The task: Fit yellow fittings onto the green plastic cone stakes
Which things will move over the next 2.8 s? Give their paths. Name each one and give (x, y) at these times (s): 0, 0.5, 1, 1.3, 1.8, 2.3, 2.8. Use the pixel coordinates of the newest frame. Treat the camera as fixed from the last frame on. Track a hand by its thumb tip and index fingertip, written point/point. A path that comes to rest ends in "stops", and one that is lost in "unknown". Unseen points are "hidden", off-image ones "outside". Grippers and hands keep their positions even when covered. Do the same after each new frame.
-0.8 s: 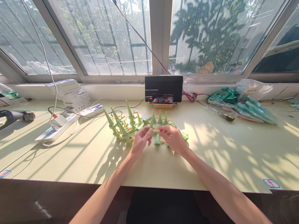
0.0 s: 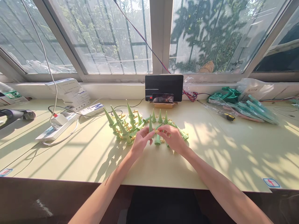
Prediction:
right hand: (159, 133)/(157, 133) (158, 134)/(156, 134) (157, 134)/(156, 135) (157, 134)/(156, 135) (157, 134)/(156, 135) (157, 134)/(156, 136) (158, 132)/(159, 139)

